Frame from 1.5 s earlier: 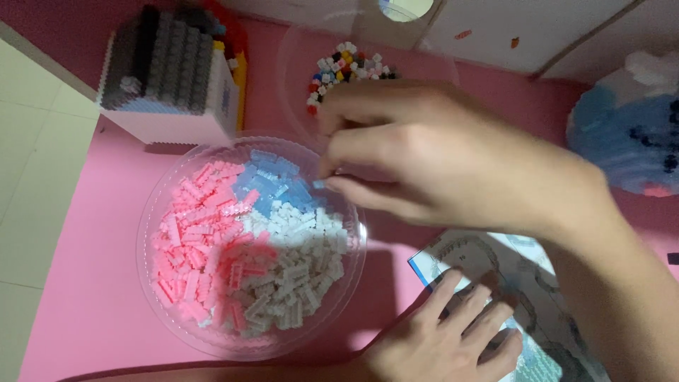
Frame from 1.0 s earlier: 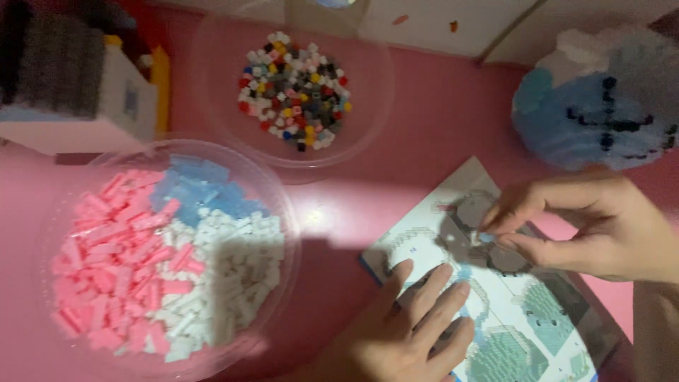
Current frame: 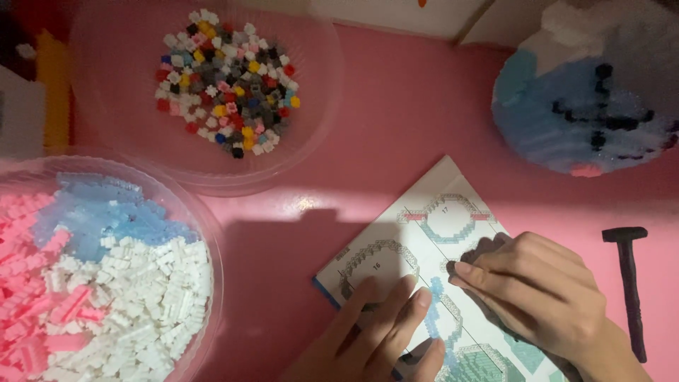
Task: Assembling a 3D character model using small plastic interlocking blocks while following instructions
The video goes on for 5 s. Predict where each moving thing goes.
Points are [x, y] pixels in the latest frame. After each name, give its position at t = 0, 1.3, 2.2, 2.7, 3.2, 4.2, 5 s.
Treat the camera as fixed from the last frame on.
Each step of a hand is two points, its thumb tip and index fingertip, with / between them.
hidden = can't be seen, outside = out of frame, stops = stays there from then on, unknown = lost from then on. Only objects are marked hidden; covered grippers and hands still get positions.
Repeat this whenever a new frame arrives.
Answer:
small translucent blue block: hidden [460, 279] [443, 281] [442, 282] [441, 282] [434, 282] hidden
left hand: [440, 349]/[439, 338] [431, 347]/[436, 344] [437, 351]/[438, 344] [436, 349]/[436, 343] [437, 350]/[431, 345] [430, 350]/[430, 354] [418, 361]/[426, 347]
right hand: [452, 283]/[461, 269] [470, 296]/[454, 266] [450, 289]/[440, 267] [450, 290]/[440, 267] [450, 295]/[439, 271] [443, 295]/[447, 273] [550, 205]/[521, 234]

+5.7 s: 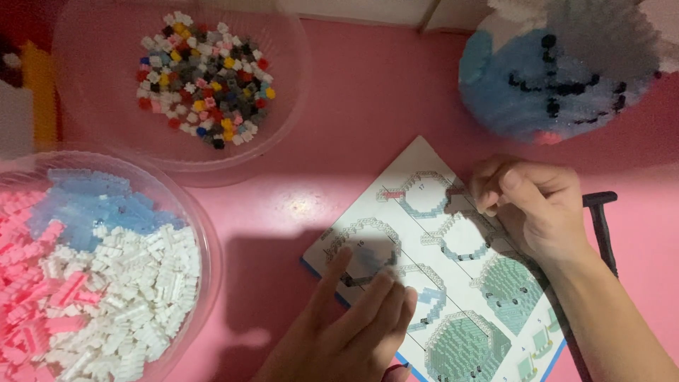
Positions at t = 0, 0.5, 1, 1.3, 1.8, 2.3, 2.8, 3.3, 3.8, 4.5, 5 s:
left hand: [410, 362]/[409, 296] [408, 359]/[409, 293] [399, 305]/[409, 292] [400, 303]/[407, 293] [405, 351]/[394, 297] [394, 349]/[390, 319] [386, 325]/[389, 302] [380, 316]/[381, 305] [384, 319]/[387, 293] [390, 318]/[388, 300] [389, 326]/[396, 302]
right hand: [505, 177]/[488, 206] [521, 198]/[523, 205] [467, 225]/[440, 213] [479, 205]/[467, 201] [353, 280]/[357, 247] [124, 222]/[159, 214] [84, 230]/[109, 221] [100, 246]/[115, 225] [61, 219]/[65, 211] [97, 130]/[85, 114] [75, 221]/[94, 217]

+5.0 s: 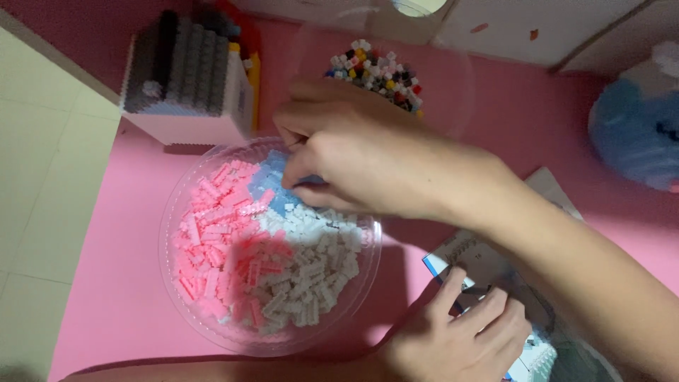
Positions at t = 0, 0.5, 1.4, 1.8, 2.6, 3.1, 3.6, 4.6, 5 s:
instruction booklet: [536, 286] [536, 286] [536, 286] [536, 286] [536, 286] [536, 286] [546, 289] [548, 281] [550, 282]
partly built blue and black block model: hidden hidden hidden hidden hidden [509, 273] [517, 254] [515, 239] [514, 239]
small translucent blue block: hidden [389, 107] hidden hidden hidden hidden hidden [638, 247] [638, 247]
small translucent blue block: hidden hidden hidden hidden hidden [516, 200] [604, 296] [590, 292] [566, 295]
left hand: [513, 330]/[516, 311] [517, 332]/[503, 318] [539, 356]/[524, 313] [538, 361]/[523, 314] [531, 371]/[518, 315] [529, 370]/[523, 307] [535, 365]/[536, 316] [513, 322]/[527, 286] [519, 327]/[534, 287]
right hand: [292, 187]/[306, 187] [409, 118]/[386, 112] [292, 149]/[280, 157] [298, 151]/[295, 165] [305, 156]/[298, 171] [525, 216]/[509, 210] [613, 305]/[597, 298] [602, 303]/[601, 295] [583, 305]/[567, 293]

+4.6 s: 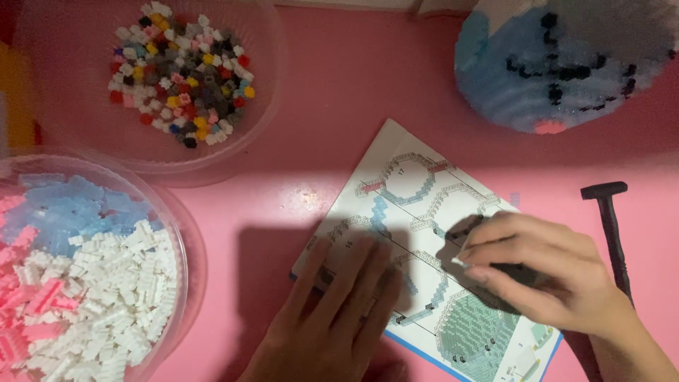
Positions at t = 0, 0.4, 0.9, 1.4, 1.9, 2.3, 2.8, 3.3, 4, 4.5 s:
small translucent blue block: [460, 262] [429, 274] [435, 241] [429, 265] [412, 288] [410, 289] [402, 286] stops
left hand: [378, 315]/[395, 270] [385, 320]/[400, 271] [393, 335]/[399, 269] [403, 348]/[396, 261] [402, 353]/[388, 269] [402, 353]/[390, 265] [391, 345]/[393, 271] [403, 352]/[403, 264] [403, 362]/[404, 278] [403, 353]/[395, 267]
right hand: [472, 271]/[472, 262] [445, 283]/[431, 271] [444, 243]/[436, 232] [430, 282]/[423, 253] [421, 298]/[411, 277] [421, 296]/[409, 278] [407, 321]/[411, 287] [496, 237]/[496, 215] [506, 231]/[499, 220] [445, 289]/[436, 273]

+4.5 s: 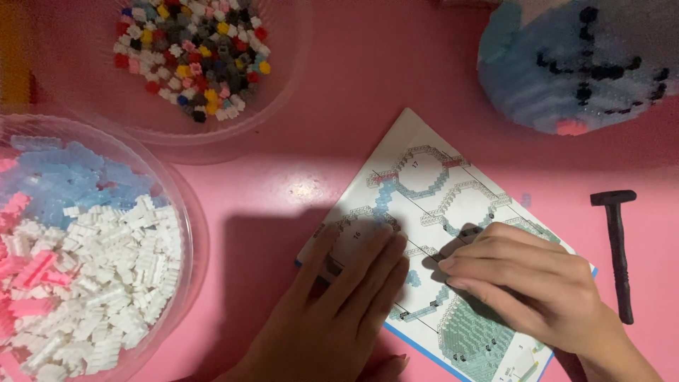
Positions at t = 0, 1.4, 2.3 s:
right hand: [455, 285]/[447, 269] [426, 296]/[420, 275] [413, 313]/[426, 285]

